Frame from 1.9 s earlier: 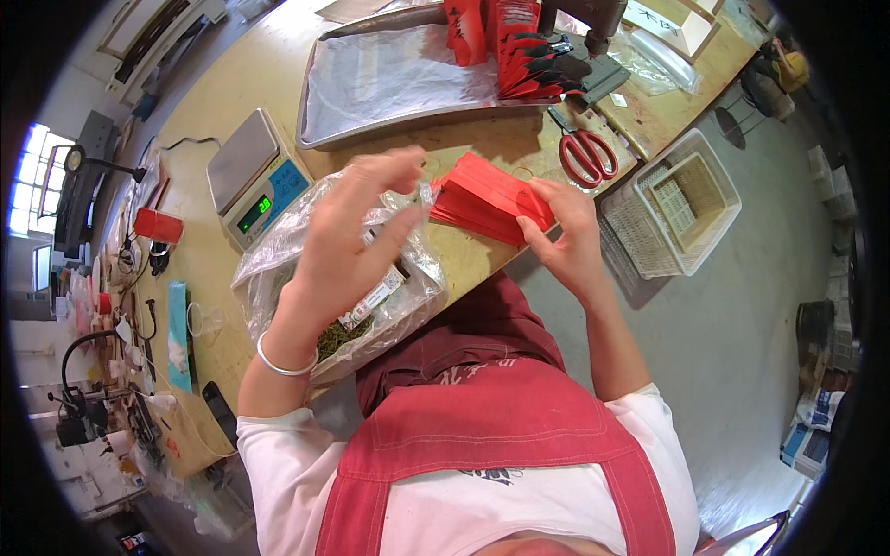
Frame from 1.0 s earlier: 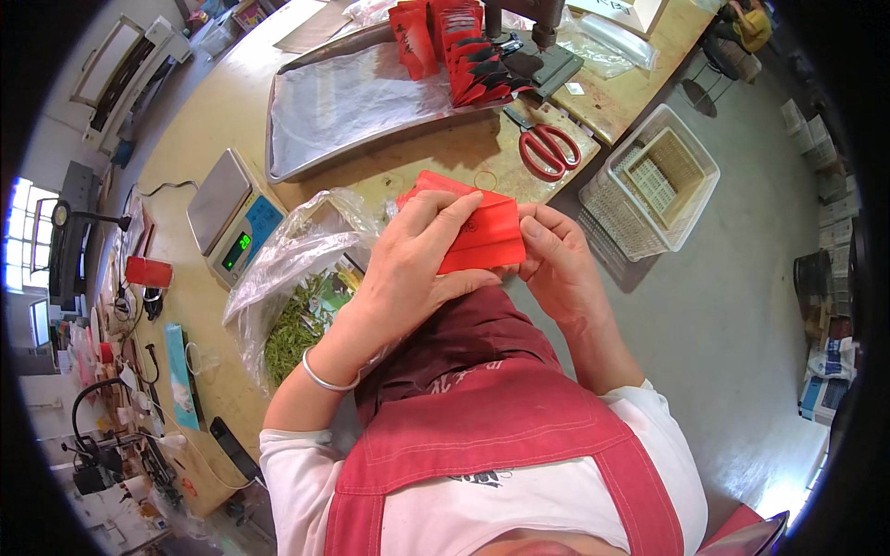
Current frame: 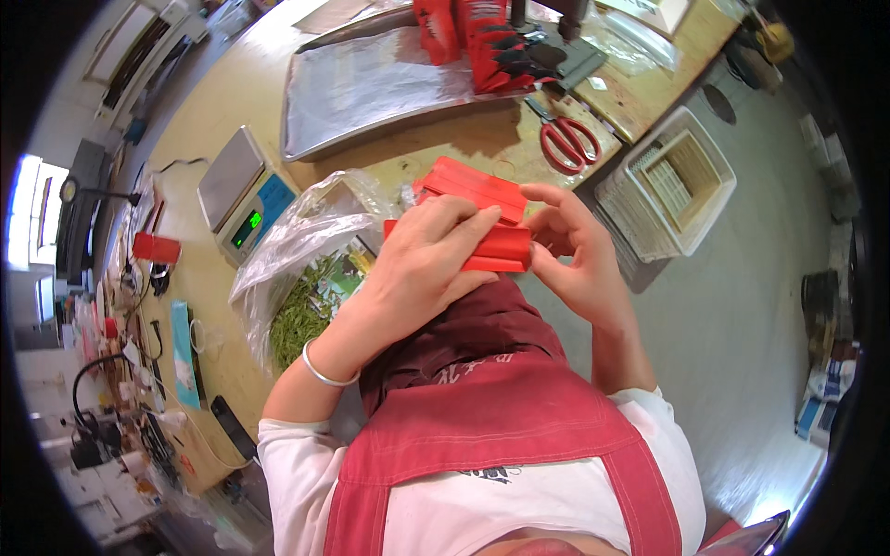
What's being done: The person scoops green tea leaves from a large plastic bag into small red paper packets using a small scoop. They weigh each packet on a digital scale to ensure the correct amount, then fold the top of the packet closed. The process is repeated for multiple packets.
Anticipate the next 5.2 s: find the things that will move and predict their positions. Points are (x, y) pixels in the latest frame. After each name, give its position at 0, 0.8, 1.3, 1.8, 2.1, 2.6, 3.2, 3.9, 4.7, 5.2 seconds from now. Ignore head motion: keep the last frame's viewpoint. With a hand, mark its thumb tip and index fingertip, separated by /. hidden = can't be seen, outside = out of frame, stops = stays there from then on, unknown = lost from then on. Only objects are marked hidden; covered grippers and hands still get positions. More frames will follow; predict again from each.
red paper packet: (473, 247) (485, 286) (493, 306) (494, 305) (504, 302) (509, 308) (511, 307) (488, 277) (478, 266) (406, 231)
left hand: (487, 280)/(497, 212) (488, 321)/(493, 244) (491, 333)/(505, 274) (495, 330)/(504, 276) (500, 326)/(502, 283) (504, 333)/(512, 286) (498, 320)/(503, 286) (484, 273)/(473, 262) (473, 264)/(455, 264) (232, 401)/(209, 400)
right hand: (536, 245)/(525, 195) (517, 283)/(498, 226) (488, 309)/(468, 260) (487, 304)/(472, 258) (490, 300)/(474, 278) (491, 307)/(476, 280) (483, 301)/(467, 278) (517, 265)/(519, 219) (517, 292)/(497, 265) (467, 247)/(465, 225)

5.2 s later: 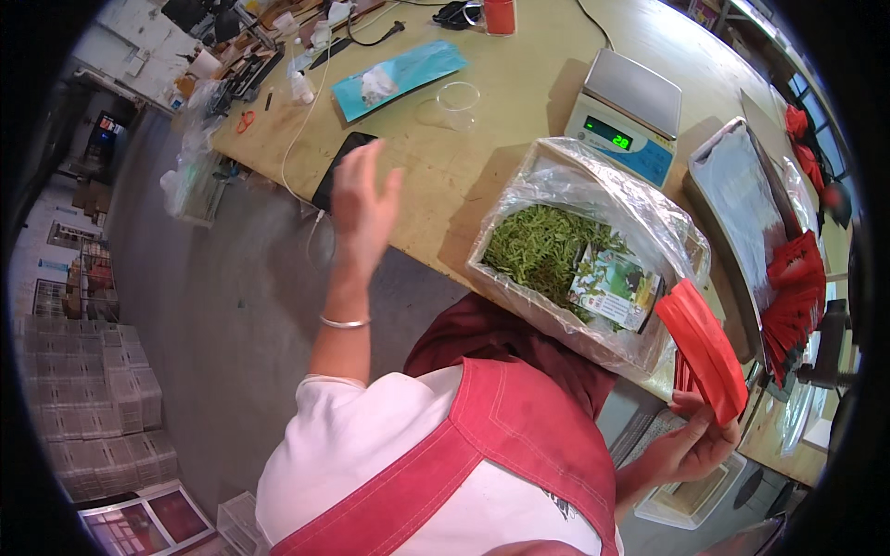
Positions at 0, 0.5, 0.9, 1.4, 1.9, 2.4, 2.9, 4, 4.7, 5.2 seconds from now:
red paper packet: (702, 350) (688, 321) (667, 296) (591, 302) (585, 324) (579, 325) (583, 338) (588, 339) (582, 337) (583, 330)
black smartphone: (342, 170) (368, 169) (382, 175) stops
left hand: (398, 174)/(381, 142) (386, 178)/(353, 151) (422, 202)/(386, 158) (547, 350)/(576, 260) (556, 352)/(581, 280) (559, 346)/(582, 287) (555, 360)/(581, 307) (572, 326)/(586, 299) (552, 369)/(570, 303) (563, 363)/(581, 298)
right hand: (710, 411)/(722, 402) (704, 382)/(715, 373) (691, 352)/(700, 342) (617, 346)/(629, 339) (581, 359)/(600, 336) (558, 373)/(580, 330) (541, 407)/(565, 340) (538, 440)/(555, 345) (535, 425)/(561, 340) (533, 421)/(564, 332)

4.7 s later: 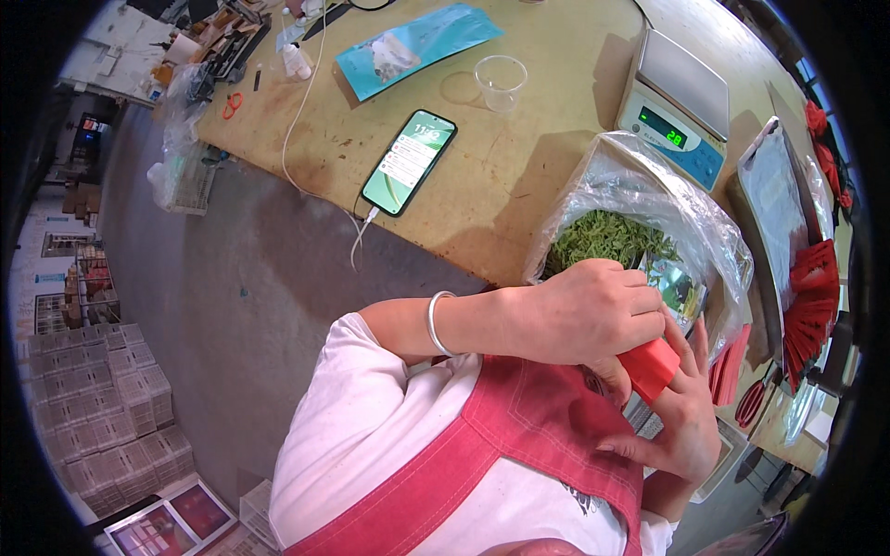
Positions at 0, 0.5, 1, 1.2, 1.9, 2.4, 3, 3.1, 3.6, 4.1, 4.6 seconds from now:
red paper packet: (645, 364) (649, 359) (603, 314) (575, 270) (559, 251) (554, 256) (550, 251) (553, 253) (540, 258) (546, 262) (547, 262)
printed card scoop: (676, 291) (676, 291) (676, 291) (676, 291) (674, 322) (669, 315) (662, 312) (641, 303) (667, 299) (642, 308) (629, 301)
left hand: (613, 394)/(639, 331) (624, 388)/(650, 327) (589, 357)/(621, 279) (582, 334)/(575, 234) (571, 307)/(551, 213) (567, 316)/(544, 217) (566, 313)/(541, 211) (567, 317)/(545, 211) (559, 320)/(532, 209) stops
right hand: (596, 451)/(622, 364) (597, 451)/(629, 359) (659, 424)/(683, 376) (664, 332)/(693, 284) (690, 329)/(696, 318) (689, 308)/(687, 292) (684, 307)/(678, 292) (662, 302)/(658, 288) (687, 306)/(687, 293) (664, 304)/(661, 292) (653, 292)/(646, 270)

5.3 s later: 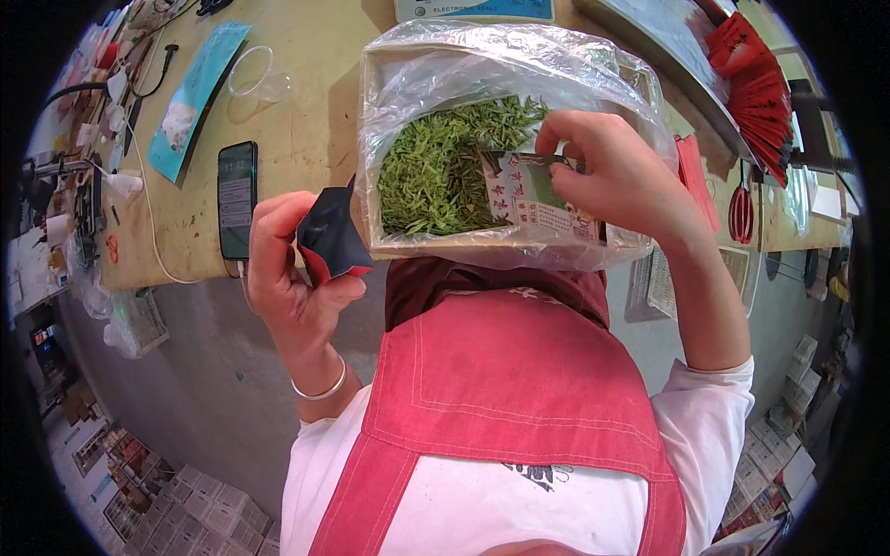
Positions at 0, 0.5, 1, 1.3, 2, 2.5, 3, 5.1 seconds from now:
red paper packet: (331, 238) (348, 242) (372, 240) (371, 239) (376, 243) (378, 247) stops
printed card scoop: (538, 195) (566, 184) (516, 194) (565, 185) (530, 170) (518, 188) (526, 182) (551, 156)
left hand: (379, 295)/(307, 199) (387, 289)/(328, 209) (398, 290)/(359, 208) (399, 292)/(360, 207) (401, 295)/(367, 209) (403, 299)/(367, 212) stops
right hand: (564, 171)/(551, 151) (583, 156)/(561, 135) (534, 165)/(516, 148) (586, 151)/(568, 126) (558, 153)/(536, 126) (542, 168)/(521, 143) (545, 162)/(527, 144) (579, 161)/(571, 135)

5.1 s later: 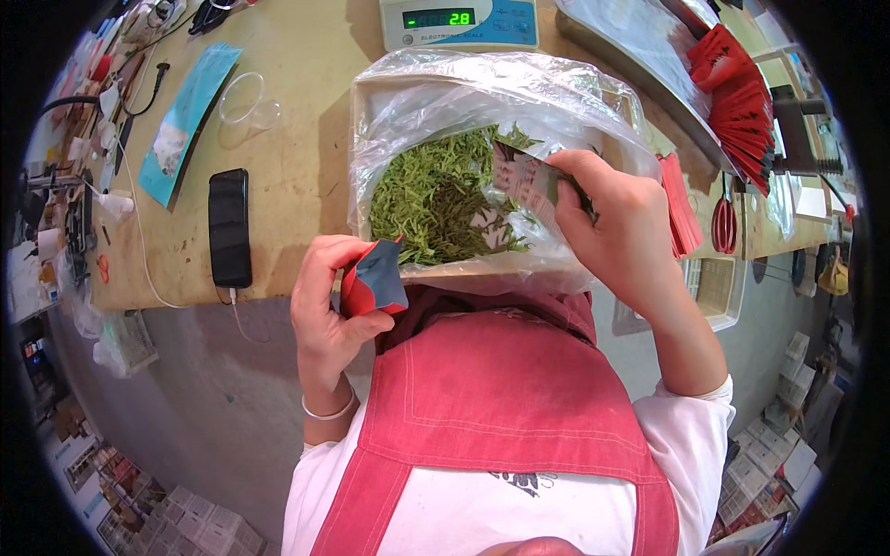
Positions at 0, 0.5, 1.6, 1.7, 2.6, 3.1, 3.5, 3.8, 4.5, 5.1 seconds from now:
printed card scoop: (535, 185) (540, 187) (529, 193) (542, 201) (515, 210) (519, 211) (494, 216) (503, 213) (507, 224) (489, 214)
right hand: (563, 189)/(555, 163) (578, 198)/(590, 196) (554, 216)/(562, 215) (565, 204)/(576, 201) (529, 188)/(530, 178) (531, 186)/(534, 177) (489, 201)/(493, 191) (510, 183)/(511, 176) (528, 217)/(497, 193) (494, 204)/(487, 194)

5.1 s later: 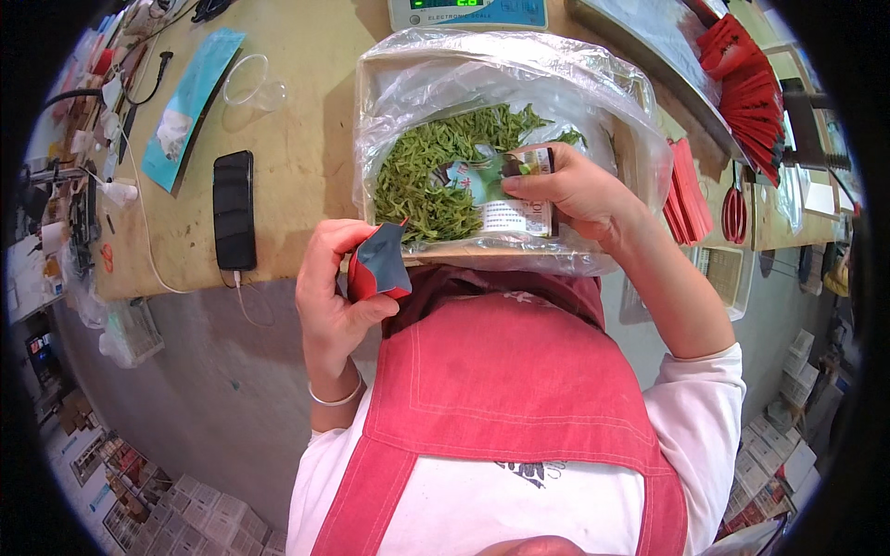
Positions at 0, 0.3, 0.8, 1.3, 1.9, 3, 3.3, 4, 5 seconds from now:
red paper packet: (377, 264) (377, 264) (356, 258) (371, 230) (445, 169) (411, 147) (375, 165) (381, 173) (353, 188)
printed card scoop: (498, 195) (499, 187) (493, 178) (514, 171) (603, 151) (535, 186) (476, 181) (483, 187) (488, 170)
left hand: (403, 315)/(368, 228) (401, 315)/(367, 231) (384, 309)/(345, 220) (413, 273)/(359, 195) (474, 205)/(430, 136) (463, 193)/(379, 115) (436, 211)/(350, 133) (437, 221)/(354, 141) (412, 237)/(331, 156)
right hand: (503, 184)/(495, 174) (503, 178)/(499, 171) (507, 163)/(501, 154) (536, 155)/(521, 145) (629, 143)/(611, 115) (565, 188)/(540, 155) (506, 180)/(481, 154) (497, 181)/(482, 169) (498, 154)/(484, 147)

